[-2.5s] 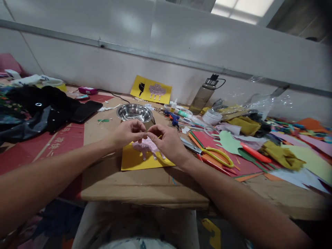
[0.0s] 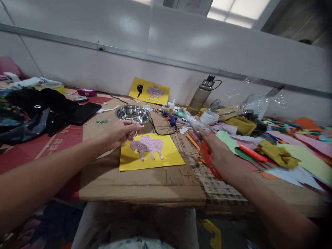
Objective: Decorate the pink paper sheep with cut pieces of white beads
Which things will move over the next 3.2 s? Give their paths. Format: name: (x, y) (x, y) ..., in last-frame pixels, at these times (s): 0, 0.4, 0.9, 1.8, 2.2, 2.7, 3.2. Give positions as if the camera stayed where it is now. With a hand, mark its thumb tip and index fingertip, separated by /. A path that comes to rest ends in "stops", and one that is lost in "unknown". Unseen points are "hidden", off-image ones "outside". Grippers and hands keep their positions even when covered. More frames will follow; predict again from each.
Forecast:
string of white beads: (139, 128) (139, 123) (141, 131) (141, 131) (137, 124) (130, 121) (132, 122)
scissors with red and yellow handles: (203, 145) (166, 139) (160, 142) (161, 142) (192, 146) (200, 154) (199, 155)
left hand: (143, 127)/(140, 131) (141, 123)/(140, 124) (146, 128)/(145, 128) (145, 130)/(143, 130) (139, 122)/(137, 126) (135, 116)/(133, 118) (136, 118)/(134, 120)

